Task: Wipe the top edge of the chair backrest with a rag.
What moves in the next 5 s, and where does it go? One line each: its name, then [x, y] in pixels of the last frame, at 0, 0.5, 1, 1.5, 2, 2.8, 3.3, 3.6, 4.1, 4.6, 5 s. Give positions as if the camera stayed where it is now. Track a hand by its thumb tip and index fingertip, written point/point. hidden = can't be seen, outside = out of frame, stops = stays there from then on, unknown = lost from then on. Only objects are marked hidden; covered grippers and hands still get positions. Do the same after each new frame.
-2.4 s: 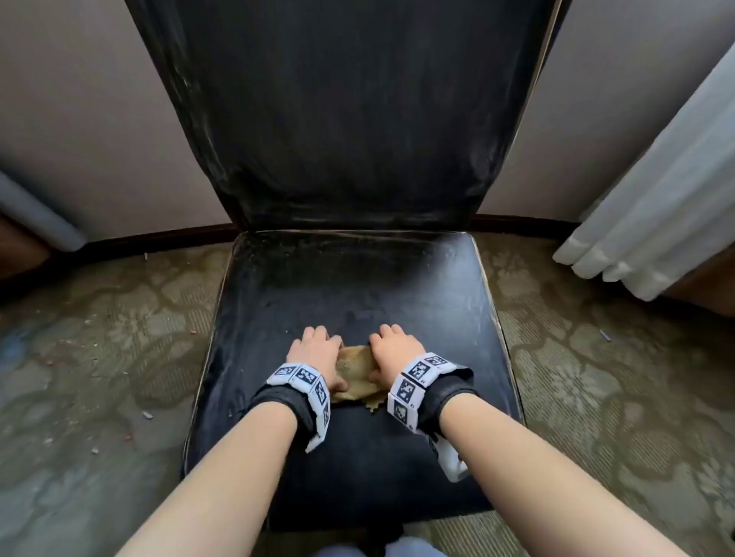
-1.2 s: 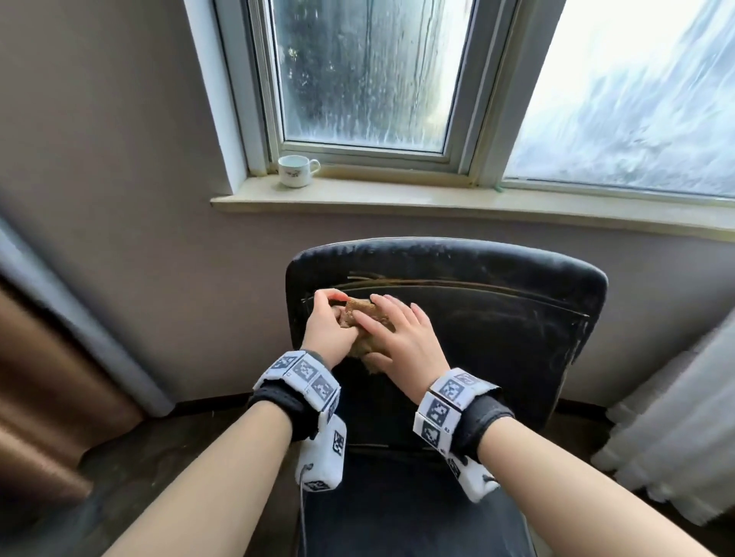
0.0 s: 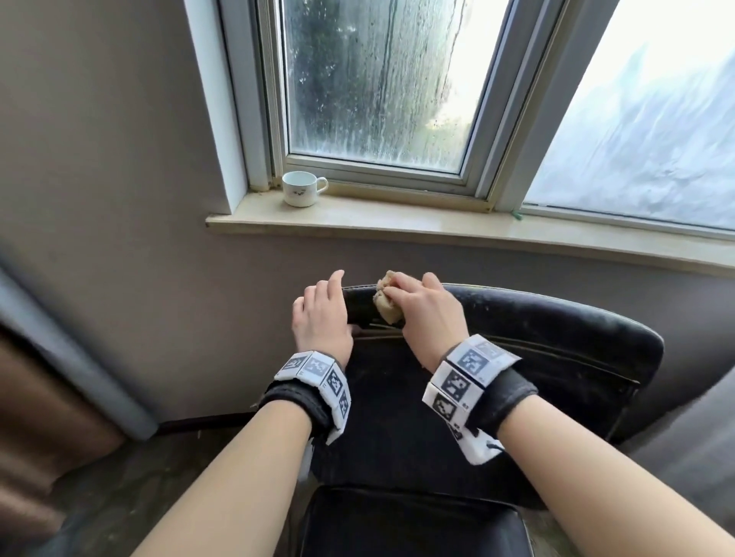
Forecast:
tan cleaning rag: [388, 301] [412, 287] [464, 280] [590, 325] [563, 324] [628, 345] [492, 304] [490, 306] [393, 296] [351, 313] [323, 331]
left hand: [350, 316]/[335, 265] [403, 305]/[384, 252] [466, 306]/[452, 273] [467, 317]/[453, 277] [466, 338]/[484, 288] [460, 333]/[481, 288] [450, 317]/[444, 260] [423, 321]/[407, 259] [342, 345]/[317, 284] [340, 330]/[347, 303] [320, 336]/[314, 309]
right hand: [408, 305]/[385, 296] [423, 315]/[412, 294] [486, 290]/[466, 269] [615, 328]/[588, 305] [584, 327]/[563, 293] [662, 337]/[637, 313] [516, 292]/[499, 272] [510, 299]/[492, 280] [408, 296]/[392, 278] [353, 343]/[351, 283] [423, 330]/[399, 272]

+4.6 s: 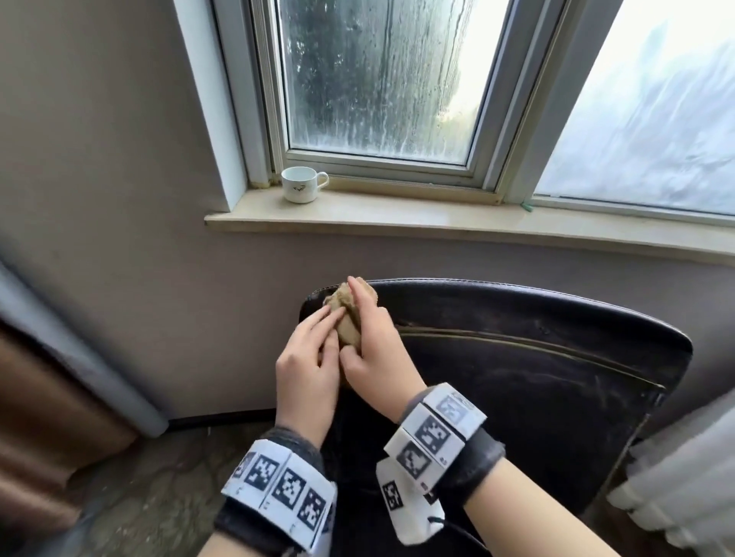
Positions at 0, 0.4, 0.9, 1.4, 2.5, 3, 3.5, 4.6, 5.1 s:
tan cleaning rag: [346, 312] [317, 332] [359, 422] [343, 338] [393, 383] [403, 336] [397, 337] [431, 342] [404, 358]
left hand: [333, 331]/[341, 302] [315, 336]/[307, 309] [343, 449]/[363, 416] [325, 356]/[335, 330] [380, 405]/[386, 395] [393, 365]/[402, 342] [380, 366]/[393, 340] [412, 365]/[427, 335] [406, 386]/[398, 296]
right hand: [348, 344]/[345, 282] [421, 331]/[395, 268] [436, 328]/[406, 282] [430, 328]/[406, 279] [432, 323]/[406, 273] [432, 324]/[406, 272] [420, 319]/[400, 270] [442, 320]/[402, 284] [399, 363]/[391, 351]

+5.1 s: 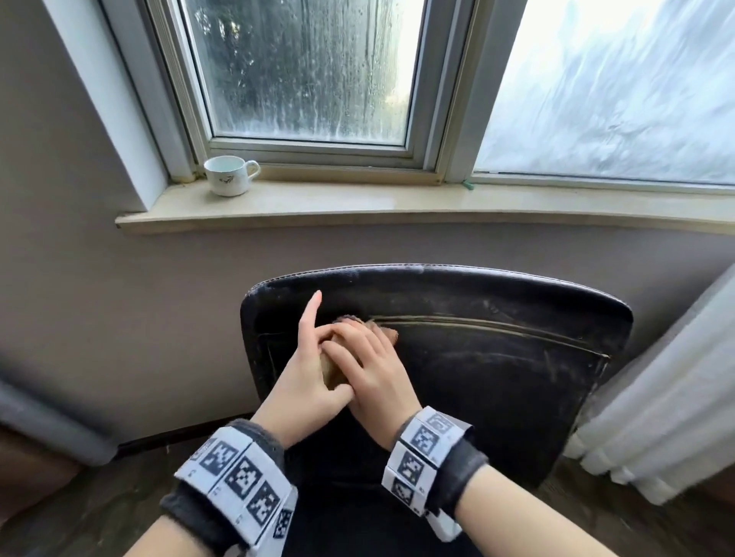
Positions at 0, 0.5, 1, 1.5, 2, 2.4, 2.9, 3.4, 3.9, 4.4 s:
tan cleaning rag: [342, 354] [388, 343] [410, 340] [385, 336] [454, 343] [406, 339] [422, 336] [456, 340] [525, 357] [594, 326]
left hand: [347, 383]/[329, 289] [338, 357]/[359, 272] [350, 362]/[359, 270] [342, 331]/[354, 261] [350, 358]/[350, 263] [348, 355]/[348, 264] [365, 365]/[380, 271] [418, 364]/[444, 280] [460, 378]/[493, 297] [458, 376]/[491, 295]
right hand: [338, 360]/[330, 347] [399, 345]/[383, 348] [434, 372]/[413, 340] [396, 370]/[379, 345] [470, 368]/[451, 342] [430, 365]/[410, 342] [447, 360]/[424, 336] [477, 361]/[455, 336] [550, 376]/[529, 350] [617, 346]/[611, 317]

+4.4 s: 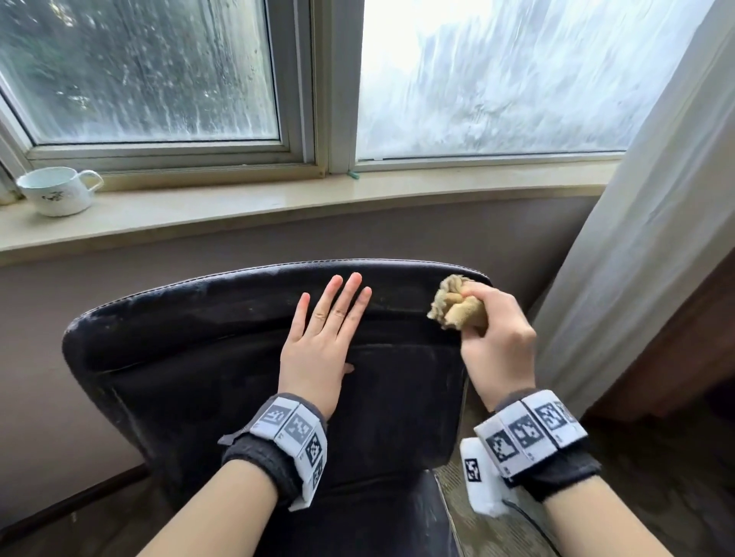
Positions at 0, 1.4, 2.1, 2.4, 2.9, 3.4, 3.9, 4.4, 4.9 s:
tan cleaning rag: [456, 304] [474, 351] [454, 406] [467, 360] [507, 411] [459, 447] [452, 443] [462, 427] [445, 501]
left hand: [343, 377]/[358, 289] [458, 374]/[472, 309] [428, 382]/[453, 309] [438, 382]/[454, 325] [446, 424]/[460, 359] [441, 424]/[456, 360] [438, 420]/[454, 358] [441, 438]/[451, 381] [441, 456]/[448, 397]
right hand: [477, 320]/[468, 293] [472, 358]/[481, 338] [458, 414]/[456, 393] [465, 370]/[474, 348] [495, 419]/[514, 396] [465, 460]/[459, 435] [457, 454]/[456, 428] [456, 435]/[466, 410] [453, 513]/[444, 482]

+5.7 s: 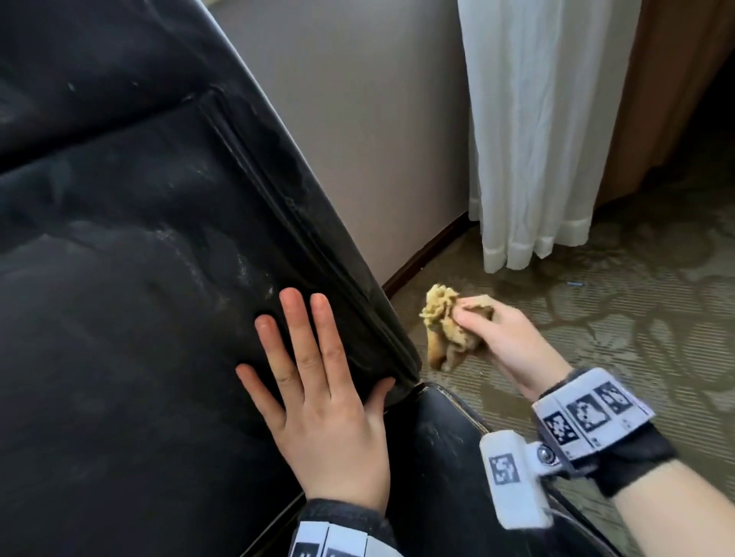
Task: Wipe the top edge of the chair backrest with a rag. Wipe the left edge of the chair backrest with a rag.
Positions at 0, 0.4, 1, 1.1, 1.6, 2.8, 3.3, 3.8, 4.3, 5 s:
tan cleaning rag: [450, 324] [411, 283] [395, 315] [425, 358] [421, 364] [366, 332] outside outside outside outside
left hand: [391, 379]/[310, 289] [392, 381]/[312, 289] [391, 370]/[312, 254] [392, 372]/[316, 257] [388, 369]/[313, 260] [377, 465]/[292, 350] outside outside outside outside
right hand: [452, 313]/[443, 311] [417, 271]/[400, 268] [390, 322]/[377, 291] [426, 364]/[409, 341] [422, 359]/[411, 359] [357, 314]/[323, 266] outside outside unknown

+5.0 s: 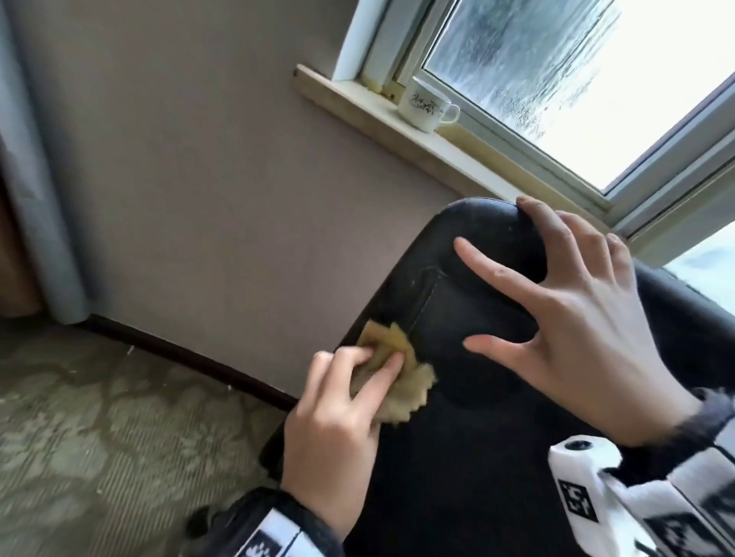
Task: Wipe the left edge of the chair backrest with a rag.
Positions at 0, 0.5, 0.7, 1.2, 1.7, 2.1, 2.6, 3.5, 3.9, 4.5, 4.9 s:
tan cleaning rag: [390, 373] [418, 337] [382, 380] [376, 390] [380, 390] [295, 481] [292, 479] [296, 423] [309, 429] [320, 429] [284, 427]
left hand: [367, 403]/[401, 359] [399, 340]/[416, 322] [353, 393]/[383, 366] [342, 397]/[373, 367] [338, 394]/[373, 362] [253, 498]/[299, 453] [248, 513]/[292, 459] [262, 445]/[294, 390] [283, 452]/[312, 413] [302, 451]/[317, 419] [274, 442]/[281, 416]
right hand: [466, 347]/[462, 250] [467, 343]/[461, 249] [463, 346]/[464, 254] [455, 426]/[446, 320] [459, 427]/[446, 324] [436, 453]/[407, 355] [437, 416]/[396, 354] [434, 410]/[397, 353] [436, 410]/[399, 353] [419, 434]/[381, 374] [419, 435]/[379, 375]

